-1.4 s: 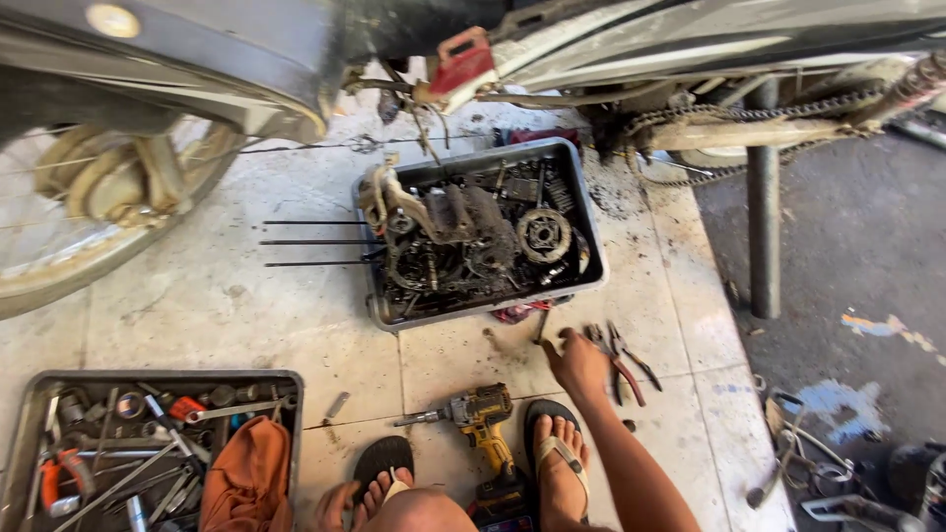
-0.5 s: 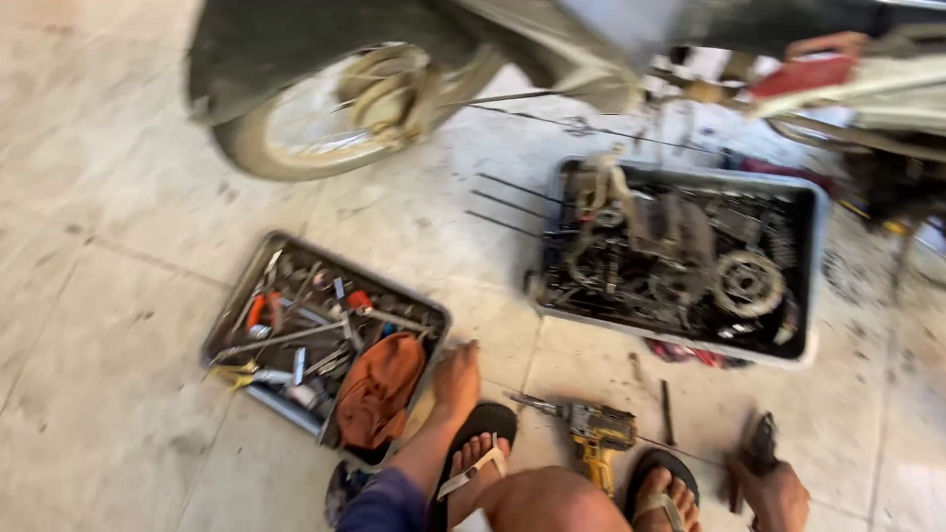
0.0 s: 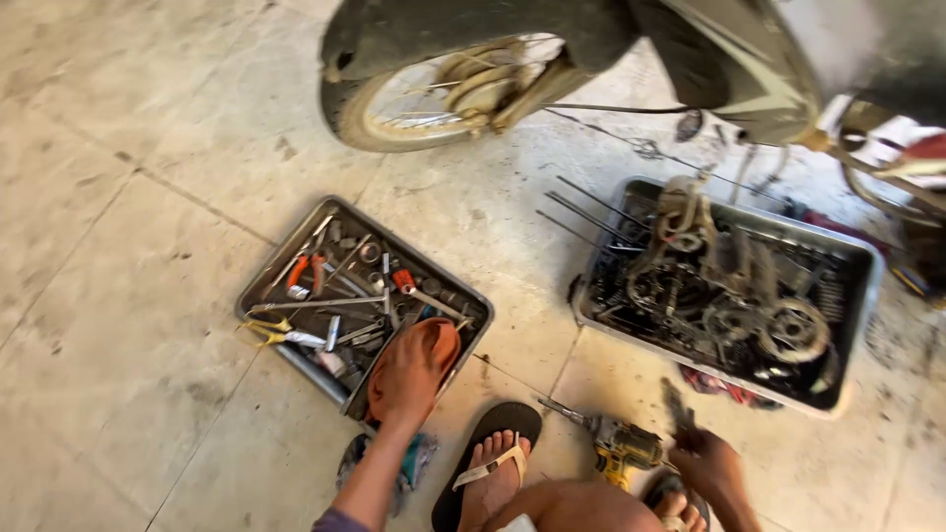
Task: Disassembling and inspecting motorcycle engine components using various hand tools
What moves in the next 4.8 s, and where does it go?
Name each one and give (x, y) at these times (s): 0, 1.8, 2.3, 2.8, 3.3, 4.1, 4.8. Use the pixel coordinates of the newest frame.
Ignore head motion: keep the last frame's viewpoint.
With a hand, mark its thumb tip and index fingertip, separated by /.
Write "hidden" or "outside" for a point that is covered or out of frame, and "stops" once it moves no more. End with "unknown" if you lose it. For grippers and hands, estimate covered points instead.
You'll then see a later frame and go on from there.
yellow cordless impact driver: (621, 451) (621, 451) (621, 451) (621, 451) (638, 458) (612, 388) (398, 289)
orange rag: (414, 362) (425, 469) (458, 420) (505, 458) outside outside hidden
bunch of pliers with red and dark handles: (680, 414) (374, 303) stops
left hand: (442, 361)/(428, 337) (431, 497)/(421, 482) (479, 409)/(503, 410) (475, 413)/(476, 423) unknown
right hand: (676, 458)/(677, 450) (782, 387)/(773, 400) (526, 424)/(530, 382) (556, 406)/(559, 413) (620, 492)/(642, 497) (581, 434)/(610, 413) (391, 345)/(404, 326)

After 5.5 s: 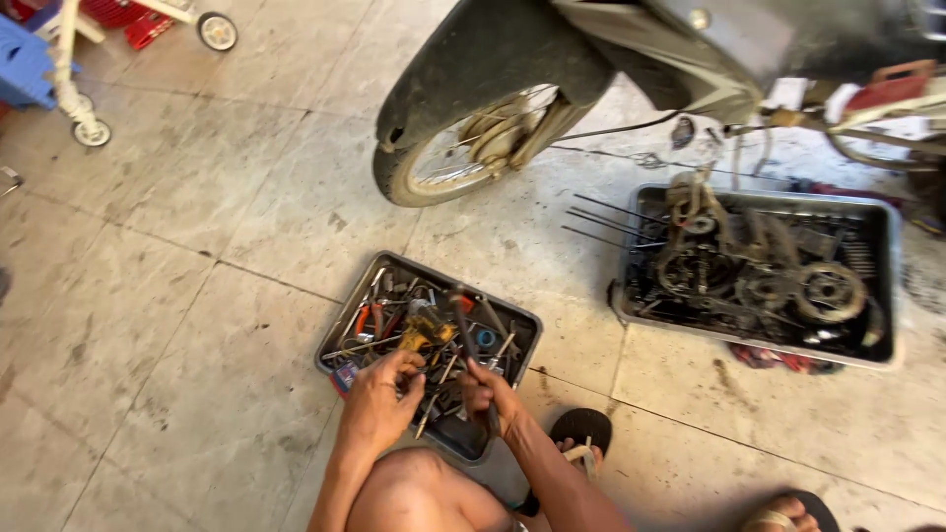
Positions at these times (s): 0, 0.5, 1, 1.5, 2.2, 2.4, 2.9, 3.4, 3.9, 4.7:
ball-peen hammer: (473, 352) (638, 391) (872, 491) (757, 473) (748, 453) (747, 454) (770, 454) (806, 438) (820, 433) outside
crankcase half with starter motor: (721, 248) (721, 248) (721, 248) (734, 237) (731, 293) (754, 294) (797, 239) (721, 241) (797, 214) (800, 215)
crankcase half with long studs: (714, 281) (714, 281) (714, 281) (690, 282) (714, 290) (721, 293) (741, 299) (684, 290) (743, 269) (752, 265)
left hand: (417, 382)/(418, 368) (482, 395)/(490, 375) (610, 210)/(638, 190) (648, 180)/(692, 179) (684, 264)/(690, 269) (721, 282)/(730, 273) (768, 243)/(762, 209) (657, 232)/(646, 230) (724, 277)/(695, 190) (713, 200)/(676, 189)
right hand: (472, 365)/(473, 373) (646, 409)/(666, 398) (866, 512)/(883, 506) (763, 487)/(767, 481) (748, 473)/(763, 480) (748, 476)/(757, 481) (764, 472)/(777, 483) (794, 450)/(795, 467) (810, 449)/(804, 469) outside/(924, 388)

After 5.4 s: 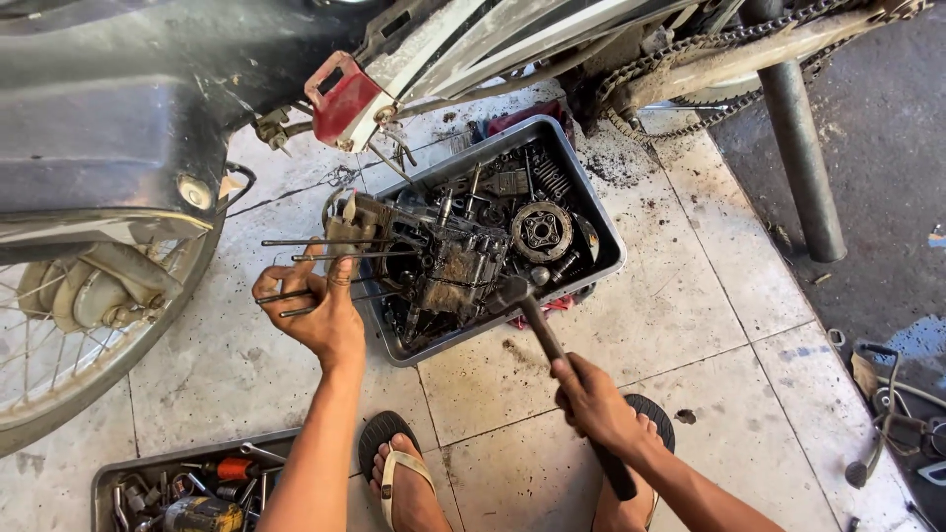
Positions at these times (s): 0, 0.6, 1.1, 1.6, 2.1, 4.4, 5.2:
ball-peen hammer: (560, 362) (573, 356) (561, 369) (687, 385) (694, 393) hidden hidden
crankcase half with starter motor: (429, 247) (434, 245) (427, 247) (430, 243) (425, 247) (426, 217) (448, 235)
crankcase half with long studs: (440, 291) (442, 292) (436, 294) (441, 292) (434, 293) (482, 250) (459, 282)
left hand: (347, 264)/(290, 272) (345, 262)/(284, 273) (339, 262)/(277, 274) (338, 271)/(284, 273) (322, 273)/(274, 274) outside (324, 270)/(268, 255)
right hand: (556, 361)/(555, 383) (572, 361)/(563, 380) (559, 371)/(556, 390) (676, 384)/(683, 414) (678, 407)/(701, 424) (493, 493)/(491, 488) (569, 376)/(563, 355)

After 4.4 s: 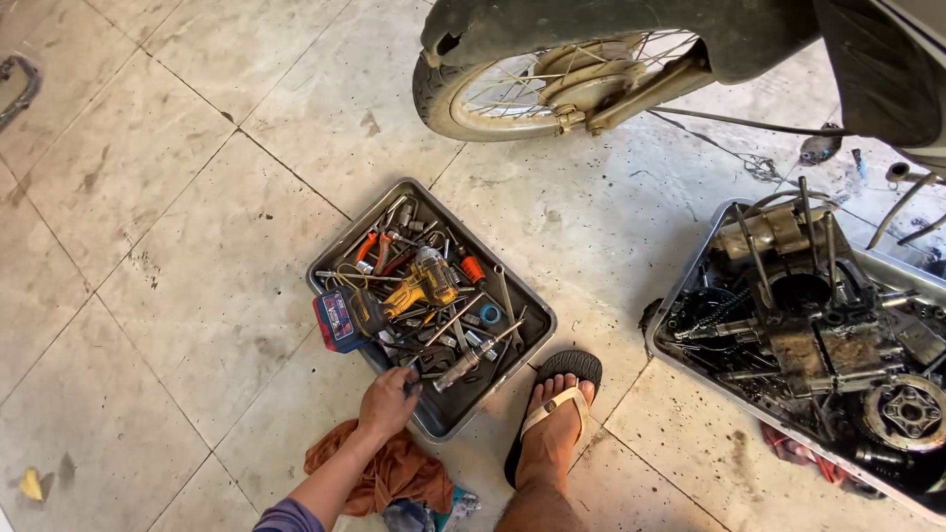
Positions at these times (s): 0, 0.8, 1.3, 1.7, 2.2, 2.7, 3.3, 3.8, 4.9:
crankcase half with starter motor: (806, 273) (809, 307) (881, 330) (923, 346) (921, 347) (867, 328) (819, 297) (834, 310) (858, 318)
crankcase half with long studs: (820, 350) (760, 346) (798, 372) (783, 379) (783, 385) (773, 363) (734, 316) (739, 317) (738, 324)
left hand: (417, 390)/(414, 382) (786, 247)/(747, 188) outside outside outside outside (841, 214)/(803, 183) (870, 242)/(853, 195) (887, 232)/(861, 163)
right hand: (586, 495)/(587, 491) outside outside outside outside outside outside (839, 500)/(832, 482) (813, 490)/(794, 488)

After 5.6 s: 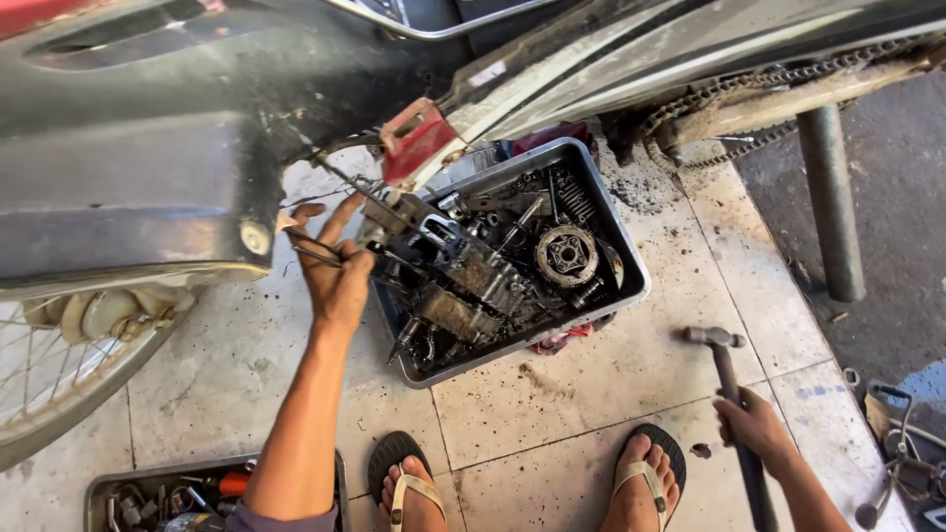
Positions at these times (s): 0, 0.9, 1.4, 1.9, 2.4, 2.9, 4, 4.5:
ball-peen hammer: (735, 406) (615, 327) stops
crankcase half with starter motor: (458, 256) (454, 239) (533, 252) (581, 245) (557, 263) (540, 232) stops
crankcase half with long studs: (440, 307) (429, 327) (454, 272) (434, 308) (399, 297) (377, 299) (395, 278) (399, 279)
steel crankshaft: hidden hidden hidden (469, 294) (436, 280) (429, 289) hidden hidden
left hand: (368, 260)/(325, 214) (397, 300)/(385, 262) (473, 299)/(480, 279) (436, 275)/(442, 255) (385, 228)/(386, 193) (355, 225)/(393, 211) (482, 289)/(500, 269) (487, 294)/(503, 280)
right hand: (716, 404)/(724, 404) (433, 292)/(454, 283) (592, 237)/(583, 257) (658, 176)/(639, 191) (675, 179)/(653, 184) (451, 284)/(462, 262) (480, 300)/(499, 307) (505, 304)/(504, 285)

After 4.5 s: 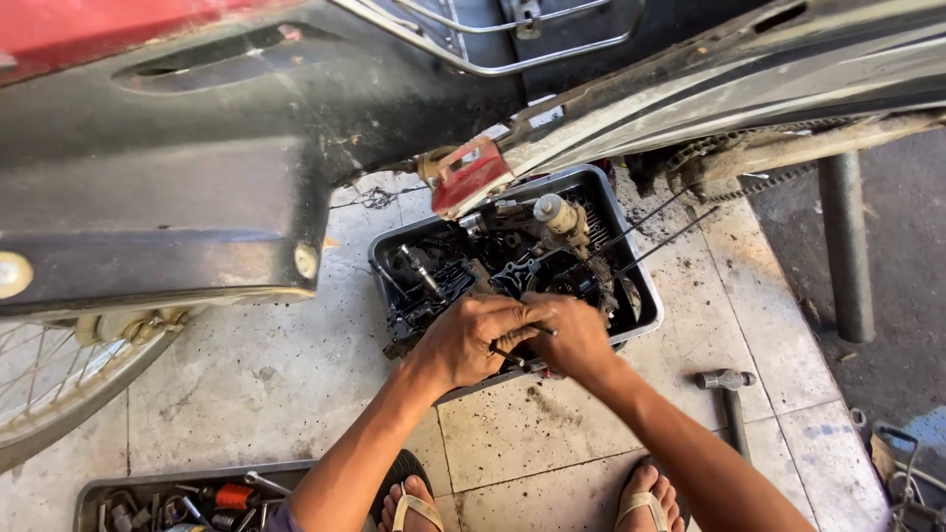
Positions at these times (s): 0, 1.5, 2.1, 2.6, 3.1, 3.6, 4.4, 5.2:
ball-peen hammer: (735, 417) (448, 303) (722, 382) (677, 408) stops
crankcase half with long studs: (440, 307) (441, 324) (415, 300) (426, 293) (420, 288) (424, 290) (444, 278) (433, 282)
steel crankshaft: hidden (482, 364) (450, 360) (450, 360) (453, 352) (447, 385) (501, 329) (493, 309)
left hand: (530, 327)/(548, 314) (543, 401)/(575, 408) (490, 303)/(493, 279) (495, 293)/(506, 252) (480, 279)/(491, 242) (492, 291)/(490, 244) (531, 242)/(505, 195) (444, 330)/(435, 289)
right hand: (530, 331)/(529, 312) (542, 305)/(533, 266) (726, 420)/(752, 402) (618, 397)/(615, 370) (503, 353)/(508, 333) (479, 395)/(498, 392) (541, 333)/(569, 336) (652, 384)/(672, 353)

